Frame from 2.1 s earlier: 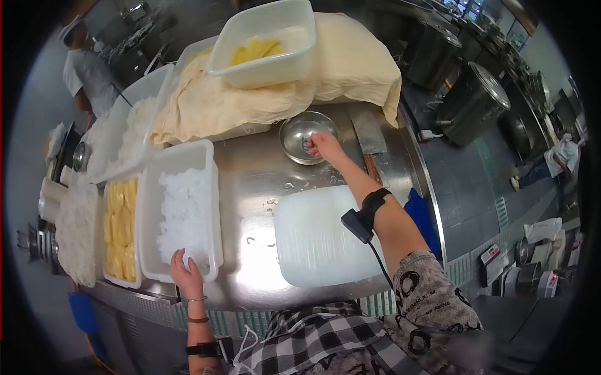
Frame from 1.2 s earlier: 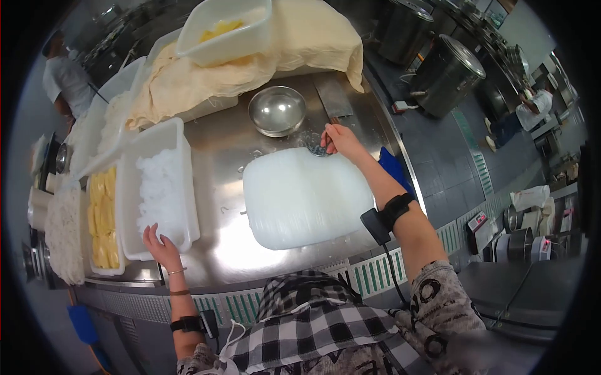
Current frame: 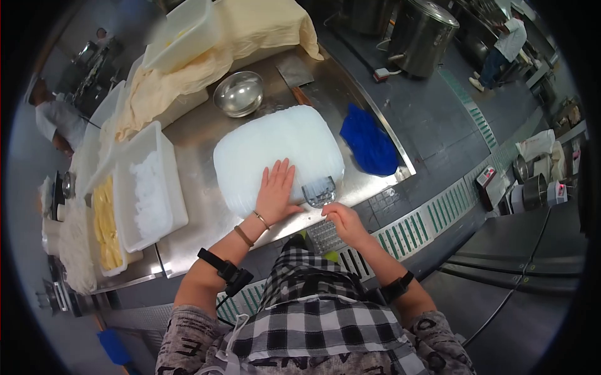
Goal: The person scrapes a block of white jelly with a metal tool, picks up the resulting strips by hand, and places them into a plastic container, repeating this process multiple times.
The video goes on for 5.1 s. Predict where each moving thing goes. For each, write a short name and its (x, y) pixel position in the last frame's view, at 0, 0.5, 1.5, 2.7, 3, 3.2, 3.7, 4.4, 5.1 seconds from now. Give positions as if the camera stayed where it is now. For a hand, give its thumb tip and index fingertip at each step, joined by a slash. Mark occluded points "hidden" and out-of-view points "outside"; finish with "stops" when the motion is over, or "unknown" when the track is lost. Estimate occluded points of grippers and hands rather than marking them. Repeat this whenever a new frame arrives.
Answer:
perforated metal scraper: (319, 191) (354, 218) (356, 203) (264, 121) (256, 113) (259, 124) (270, 149) (292, 191) (344, 217)
bunch of white jelly strips: hidden (315, 165) (192, 93) hidden hidden hidden hidden hidden hidden
left hand: (299, 209)/(293, 167) (324, 187)/(333, 163) (159, 49)/(172, 45) (152, 201)/(145, 192) (295, 231)/(303, 218) (300, 221)/(307, 201) (302, 214)/(308, 200) (301, 218)/(303, 214) (303, 206)/(301, 169)
right hand: (330, 214)/(327, 213) (366, 234)/(360, 235) (378, 216)/(368, 218) (277, 106)/(274, 116) (261, 95)/(261, 107) (264, 104)/(265, 117) (283, 137)/(280, 150) (307, 206)/(303, 209) (366, 225)/(356, 228)

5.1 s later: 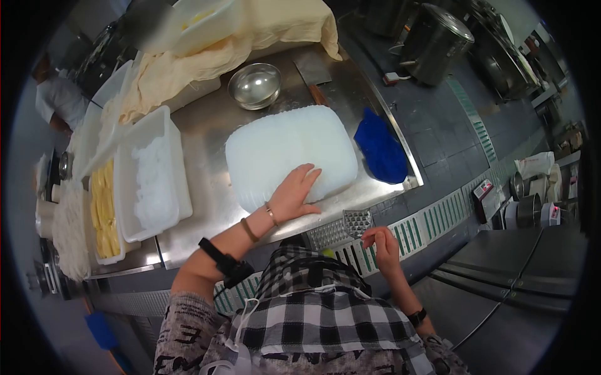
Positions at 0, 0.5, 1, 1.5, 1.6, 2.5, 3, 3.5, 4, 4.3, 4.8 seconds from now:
perforated metal scraper: (357, 223) (367, 209) (359, 194) (331, 181) (327, 180) (371, 183) (383, 185) (383, 179) (385, 192) (391, 204) (407, 225)
bunch of white jelly strips: (309, 172) (306, 166) (244, 101) (121, 133) (117, 146) hidden hidden hidden hidden hidden hidden
left hand: (318, 209)/(320, 173) (315, 168)/(317, 166) (222, 75)/(232, 80) (94, 103)/(103, 103) (88, 124)/(96, 123) (301, 139)/(312, 103) (313, 125)/(313, 109) (322, 141)/(314, 114) (341, 194)/(346, 164) (356, 185)/(362, 163) (348, 131)/(345, 127)
right hand: (378, 233)/(368, 235) (392, 219)/(379, 222) (386, 202)/(374, 206) (364, 184)/(352, 192) (360, 181)/(348, 189) (399, 195)/(386, 197) (410, 199)/(397, 200) (411, 193)/(398, 195) (413, 208)/(400, 208) (418, 219)/(406, 219) (427, 240)/(414, 240)

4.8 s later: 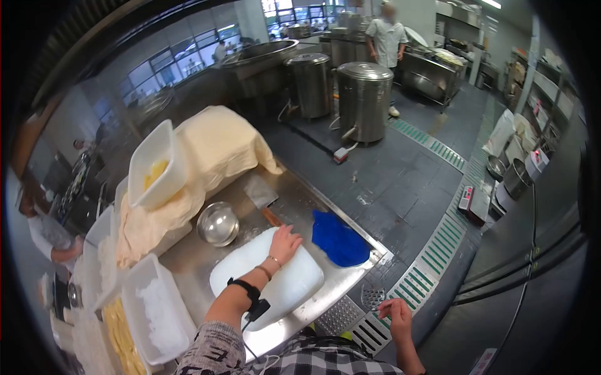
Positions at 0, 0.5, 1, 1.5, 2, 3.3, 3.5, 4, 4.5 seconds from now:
perforated metal scraper: (373, 298) (372, 292) (380, 294) (380, 295) (378, 298) (355, 304) (347, 308) (347, 318) (347, 321)
left hand: (300, 240)/(298, 237) (306, 264)/(310, 256) (298, 266)/(304, 258) (295, 260)/(299, 252) (290, 262)/(290, 256) (174, 330)/(176, 329) stops
right hand: (396, 302)/(386, 306) (394, 297)/(384, 300) (400, 298)/(390, 301) (400, 298)/(391, 301) (399, 299)/(390, 302) (370, 301)/(362, 306) (361, 306)/(355, 310) (358, 313)/(352, 317) (357, 314)/(352, 318)

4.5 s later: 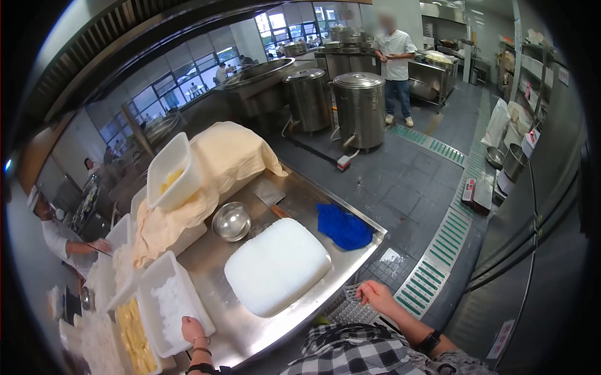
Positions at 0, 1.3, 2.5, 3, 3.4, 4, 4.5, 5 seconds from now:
perforated metal scraper: (354, 293) (345, 295) (237, 245) (250, 261) (265, 280) (293, 303) (326, 293) (333, 282)
left hand: (189, 319)/(190, 320) (190, 320)/(191, 321) (296, 310)/(298, 300) (295, 303)/(299, 297) (295, 302)/(300, 298) (296, 305)/(299, 300) (285, 295)/(280, 275) (279, 271)/(279, 269)
right hand: (363, 286)/(359, 291) (353, 290)/(350, 296) (234, 228)/(237, 237) (254, 251)/(257, 260) (273, 272)/(274, 281) (311, 305)/(308, 310) (346, 290)/(341, 297) (354, 279)/(347, 287)

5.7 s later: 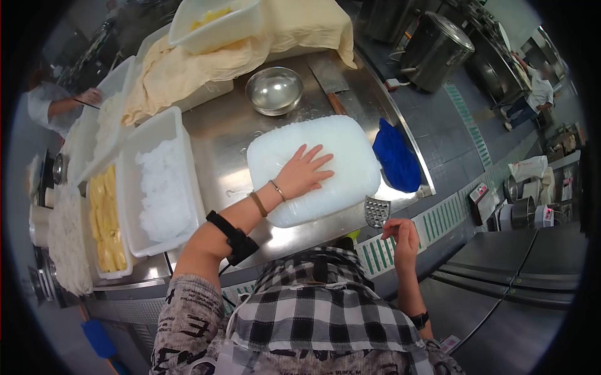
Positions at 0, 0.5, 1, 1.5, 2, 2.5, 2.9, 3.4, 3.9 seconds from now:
perforated metal scraper: (377, 212) (387, 196) (386, 190) (379, 190) (349, 189) (315, 179) (262, 130) (263, 142) (278, 179)
bunch of white jelly strips: (296, 164) (292, 159) (297, 159) (279, 121) (159, 143) hidden hidden hidden hidden
left hand: (318, 184)/(326, 170) (274, 177)/(271, 161) (291, 169)/(291, 153) (272, 124)/(277, 112) (143, 143)/(151, 124) (145, 217)/(142, 202) (279, 244)/(285, 235) (302, 239)/(308, 223) (305, 232)/(311, 222)
right hand: (406, 223)/(392, 225) (415, 203)/(403, 206) (413, 196)/(401, 200) (408, 194)/(396, 198) (381, 187)/(369, 194) (343, 174)/(333, 182) (272, 108)/(268, 119) (268, 124)/(268, 136) (289, 175)/(287, 186)

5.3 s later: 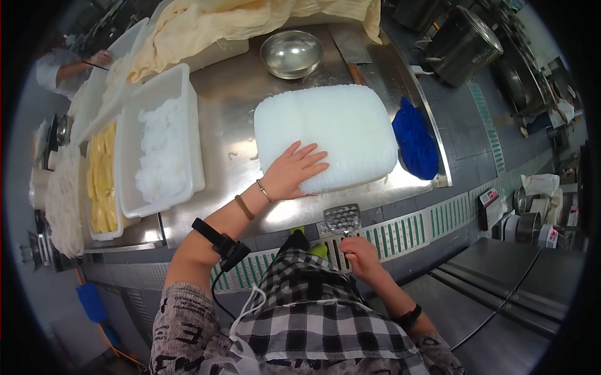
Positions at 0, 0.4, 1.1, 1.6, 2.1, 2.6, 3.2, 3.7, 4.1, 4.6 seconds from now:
perforated metal scraper: (342, 219) (363, 213) (365, 193) (362, 177) (335, 167) (344, 165) (369, 163) (335, 114) (289, 56) (263, 84)
bunch of white jelly strips: hidden (307, 174) (281, 121) (226, 38) (117, 107) hidden hidden hidden hidden hidden
left hand: (310, 191)/(326, 164) (303, 177)/(318, 167) (278, 96)/(284, 101) outside (92, 60)/(104, 62) (204, 118)/(191, 100) (287, 115)/(283, 111) (113, 125)/(113, 121) (156, 189)/(148, 180) (198, 190)/(195, 174)
right hand: (343, 255)/(342, 250) (368, 242)/(362, 239) (380, 219)/(369, 217) (381, 201)/(369, 199) (363, 188)/(350, 187) (367, 189)/(355, 188) (389, 189)/(378, 185) (355, 126)/(347, 130) (295, 50)/(292, 56) (269, 60)/(269, 71)

